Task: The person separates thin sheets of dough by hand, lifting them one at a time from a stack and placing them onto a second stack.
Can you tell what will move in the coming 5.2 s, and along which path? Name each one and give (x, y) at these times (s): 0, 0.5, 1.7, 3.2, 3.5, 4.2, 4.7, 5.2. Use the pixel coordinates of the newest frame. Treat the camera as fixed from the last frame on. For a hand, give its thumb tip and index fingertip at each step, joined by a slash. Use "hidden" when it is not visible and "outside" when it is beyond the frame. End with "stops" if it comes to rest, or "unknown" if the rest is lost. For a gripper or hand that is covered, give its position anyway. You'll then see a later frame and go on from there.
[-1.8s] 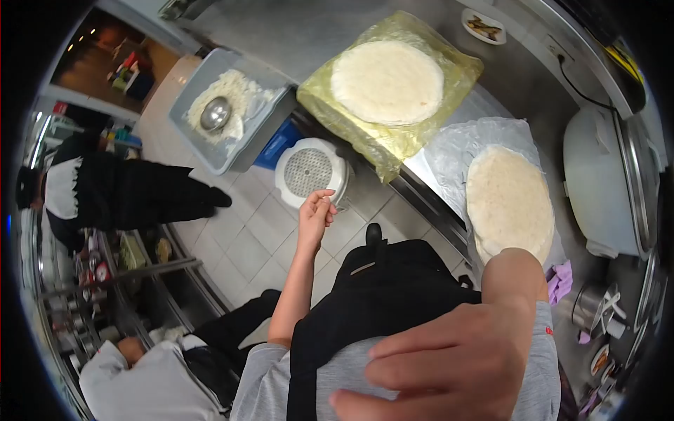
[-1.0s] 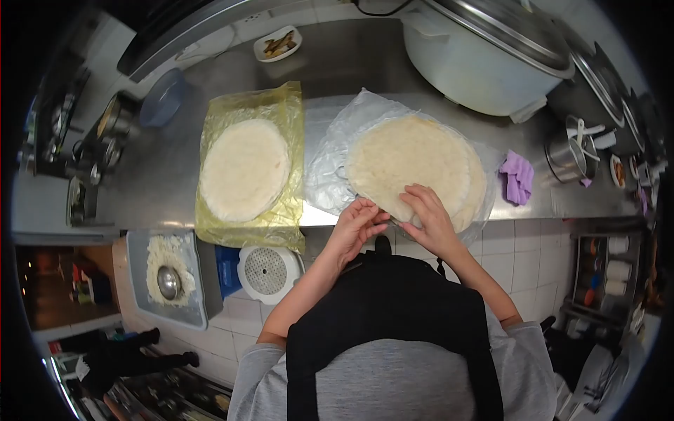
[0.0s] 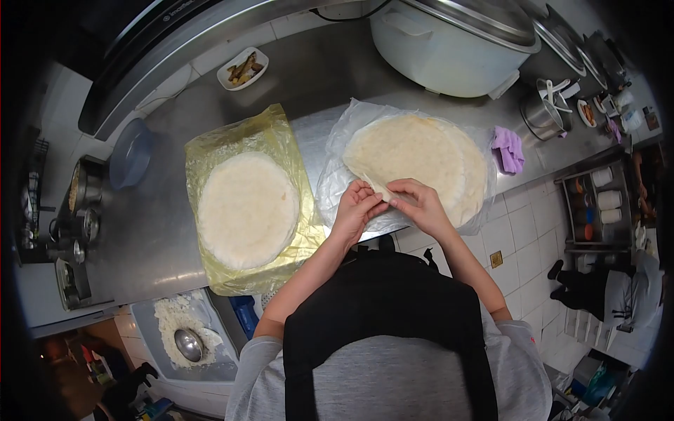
thin round dough sheet: (403, 160) (400, 162) (406, 170) (412, 168) (410, 173) (413, 171) (413, 170) (404, 179)
stack of round dough sheets: (413, 166) (409, 166) (417, 167) (423, 168) (425, 169) stops
left hand: (379, 193)/(374, 185) (377, 187)/(370, 172) (375, 190)/(368, 166) (373, 172)/(371, 151) (372, 169)/(372, 148) (370, 171)/(376, 144) (375, 163)/(374, 143) (370, 174)/(370, 139)
right hand: (395, 201)/(392, 189) (392, 191)/(394, 187) (395, 168)/(402, 164) (381, 165)/(385, 161) (390, 162)/(395, 159) (384, 155)/(388, 153) (384, 154)/(386, 149) (421, 146)/(424, 136)

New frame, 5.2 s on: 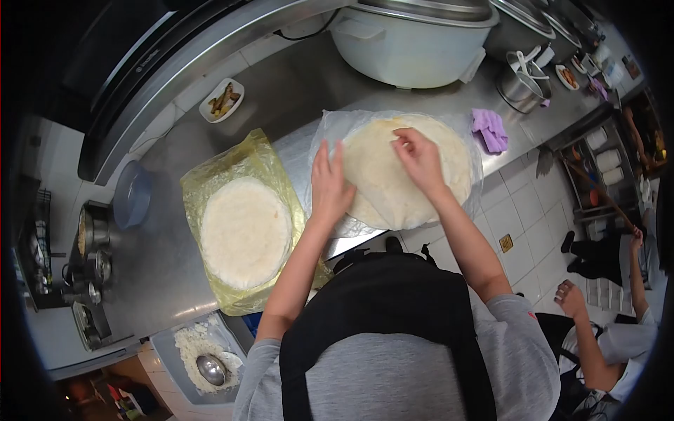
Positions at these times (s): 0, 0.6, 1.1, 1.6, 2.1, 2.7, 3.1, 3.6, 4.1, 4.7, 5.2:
thin round dough sheet: (385, 179) (399, 177) (397, 173) (400, 177) (399, 180) (402, 181) (408, 181) (405, 181) stops
left hand: (350, 180)/(344, 147) (401, 187)/(398, 186) (434, 188)/(432, 174) (424, 174)/(418, 170) (427, 164)/(424, 151) (406, 155)/(399, 150) (421, 156)/(421, 142) (401, 157)/(404, 148) (415, 150)/(410, 142) (407, 153)/(410, 139) (412, 144)/(412, 135)
right hand: (394, 144)/(396, 134) (423, 225)/(417, 222) (446, 198)/(449, 189) (430, 184)/(443, 173) (433, 171)/(439, 164) (431, 161)/(438, 152) (427, 153)/(438, 148) (434, 143)/(439, 146) (419, 149)/(429, 141) (422, 142)/(426, 142) (420, 143)/(424, 139)

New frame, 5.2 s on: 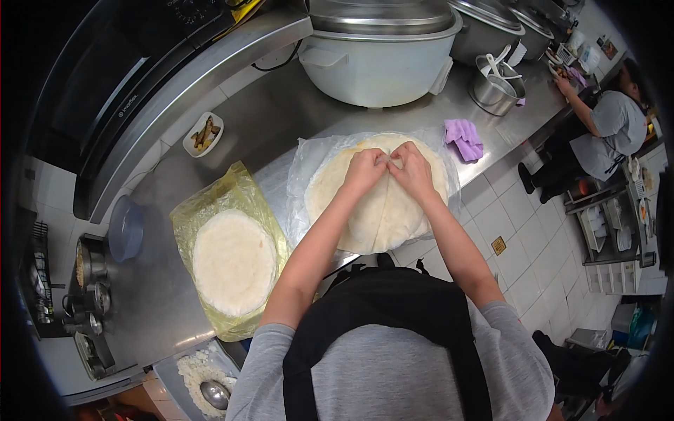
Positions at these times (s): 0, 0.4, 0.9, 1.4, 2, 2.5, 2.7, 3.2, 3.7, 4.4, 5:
right hand: (392, 163)/(396, 158) (395, 161)/(398, 161) (391, 163)/(396, 161) (391, 160)/(396, 159) (394, 160)/(396, 159) (391, 160)/(396, 159) (392, 159)/(395, 157) (393, 156)/(396, 155) (390, 156)/(393, 153) (394, 149)/(397, 149) (388, 152)/(392, 149)

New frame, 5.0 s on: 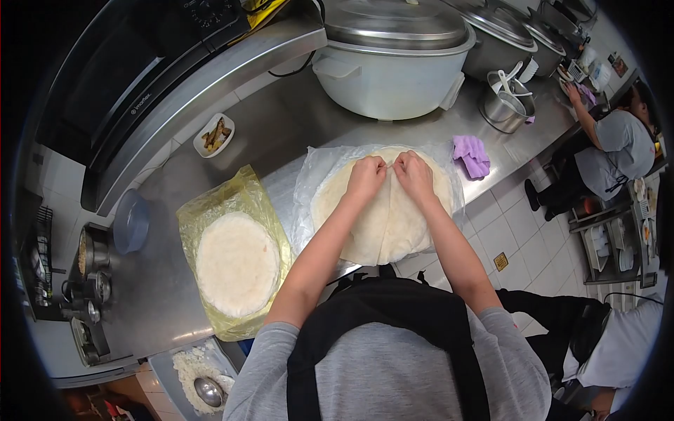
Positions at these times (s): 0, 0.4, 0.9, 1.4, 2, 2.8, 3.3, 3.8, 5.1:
thin round dough sheet: (381, 210) (379, 211) (369, 210) (356, 213) (355, 216) (357, 215) (355, 218) (366, 206) (350, 215)
left hand: (383, 168)/(382, 165) (384, 167)/(377, 167) (350, 173)/(348, 178) (325, 190)/(323, 195) (344, 171)/(338, 177) (343, 171)/(336, 167) (338, 173)/(332, 164) (357, 164)/(357, 168) (325, 185)/(327, 185)
right hand: (395, 165)/(399, 163) (396, 163)/(401, 163) (398, 165)/(401, 165) (396, 166)/(400, 165) (365, 179)/(361, 165) (359, 169)/(356, 160) (341, 165)/(343, 161) (354, 144)/(371, 148) (387, 157)/(402, 154)

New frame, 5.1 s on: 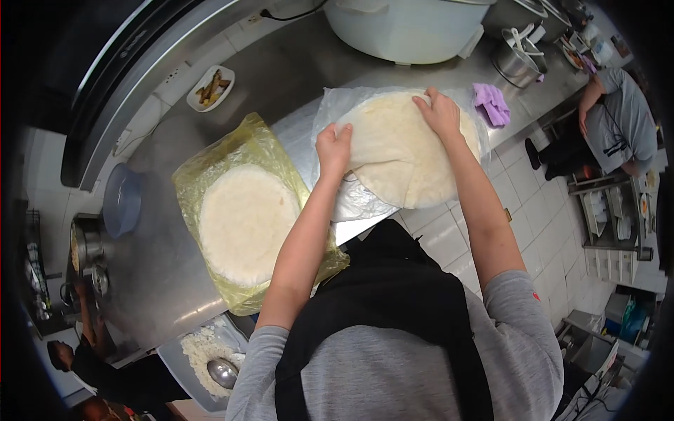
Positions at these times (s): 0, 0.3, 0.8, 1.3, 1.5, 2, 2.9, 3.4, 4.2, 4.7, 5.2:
thin round dough sheet: (377, 158) (373, 154) (357, 160) (348, 166) (342, 168) (349, 166) (184, 210) (247, 223) stops
left hand: (348, 126)/(349, 127) (338, 130)/(340, 132) (324, 144)/(327, 145) (312, 151)/(315, 154) (305, 152)/(309, 154) (328, 137)/(333, 145) (147, 230)/(137, 224) (273, 258)/(269, 258) (226, 261)/(228, 266) (229, 252)/(223, 261) (217, 262)/(216, 262)
right hand: (414, 98)/(428, 96) (414, 98)/(429, 95) (414, 98)/(429, 98) (414, 98)/(428, 96) (414, 98)/(428, 96) (416, 96)/(410, 74) (181, 142)/(171, 150) (281, 191)/(279, 195) (356, 158)/(334, 140) (357, 161)/(337, 145) (356, 162)/(340, 151)

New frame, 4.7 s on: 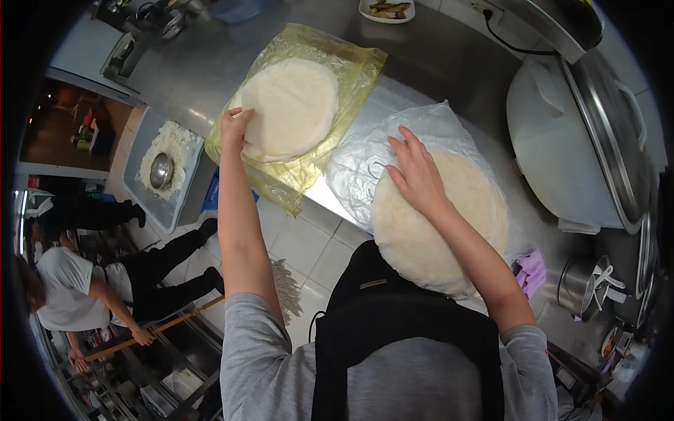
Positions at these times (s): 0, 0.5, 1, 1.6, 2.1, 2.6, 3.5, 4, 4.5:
stack of round dough sheets: (439, 219) (439, 219) (439, 219) (439, 219) (439, 219) (443, 220) (468, 198) (456, 210) (455, 213)
left hand: (252, 109)/(243, 109) (240, 105)/(240, 105) (228, 122)/(226, 124) (227, 121)/(221, 120) (234, 109)/(230, 108) (338, 165)/(339, 173) (413, 180)/(422, 170) (415, 245)/(410, 207) (417, 236)/(413, 203)
right hand: (392, 168)/(394, 140) (391, 168)/(392, 147) (391, 169)/(393, 148) (390, 169)/(391, 149) (391, 170)/(394, 151) (477, 169)/(478, 155) (515, 228)/(524, 211) (428, 253)/(433, 235) (442, 244)/(443, 238)

